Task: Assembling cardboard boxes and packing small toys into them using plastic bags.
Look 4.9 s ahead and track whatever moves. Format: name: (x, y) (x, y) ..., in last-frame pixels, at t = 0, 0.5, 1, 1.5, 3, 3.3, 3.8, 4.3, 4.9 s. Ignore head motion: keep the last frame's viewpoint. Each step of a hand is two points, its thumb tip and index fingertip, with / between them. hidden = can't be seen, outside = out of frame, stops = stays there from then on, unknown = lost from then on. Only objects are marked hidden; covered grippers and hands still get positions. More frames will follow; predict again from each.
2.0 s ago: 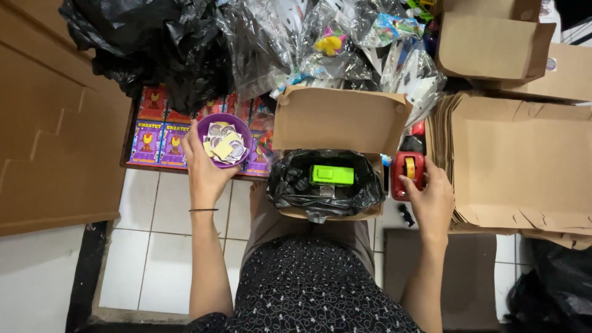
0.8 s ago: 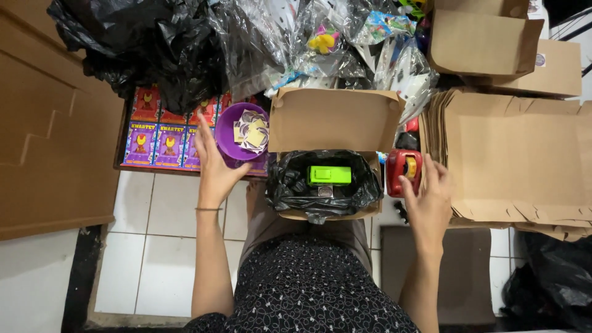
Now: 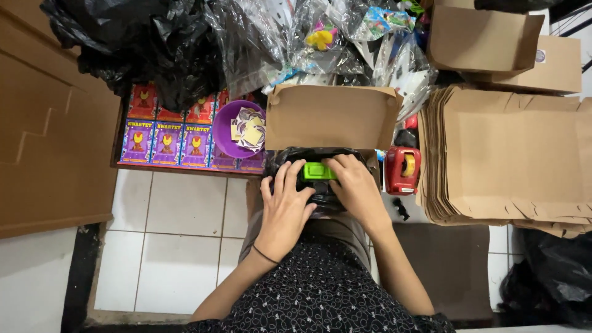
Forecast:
small black plastic bag: (320, 181) (322, 184) (325, 178) (331, 171) (335, 172) (341, 163) (341, 173) (349, 171) (341, 170)
open cardboard box with lid: (328, 150) (328, 150) (328, 150) (328, 150) (340, 157) (340, 154) stops
left hand: (312, 207)/(311, 193) (288, 186)/(267, 157) (275, 168)/(265, 164) (269, 163)/(265, 160) (290, 183)/(280, 155) (293, 180)/(298, 167) (336, 207)/(312, 149) (314, 186)/(323, 159) (318, 185)/(323, 160)
right hand: (334, 184)/(327, 167) (354, 188)/(374, 165) (371, 195)/(360, 178) (378, 189)/(396, 175) (357, 192)/(376, 160) (355, 182)/(365, 154) (342, 172)/(349, 166) (396, 167)/(407, 150) (371, 191)/(374, 177)

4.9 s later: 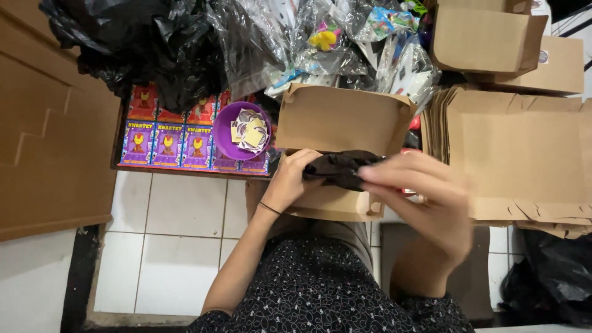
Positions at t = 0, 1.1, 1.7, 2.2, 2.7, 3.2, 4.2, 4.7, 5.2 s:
small black plastic bag: (342, 170) (356, 166) (336, 164) (348, 156) (341, 152) (340, 150) (337, 161) (337, 160) (324, 161)
left hand: (319, 184)/(324, 160) (329, 187)/(331, 152) (329, 157)/(319, 150) (351, 188)/(346, 153) (323, 139)/(323, 141) (332, 131)/(321, 138) (327, 165)/(332, 151) (331, 151)/(325, 137) (310, 126)/(300, 114)
right hand: (374, 192)/(376, 178) (377, 168)/(385, 146) (346, 187)/(348, 178) (346, 168)/(363, 132) (341, 160)/(347, 151) (346, 155)/(360, 131) (341, 173)/(343, 141) (341, 158)/(344, 140) (337, 166)/(333, 155)

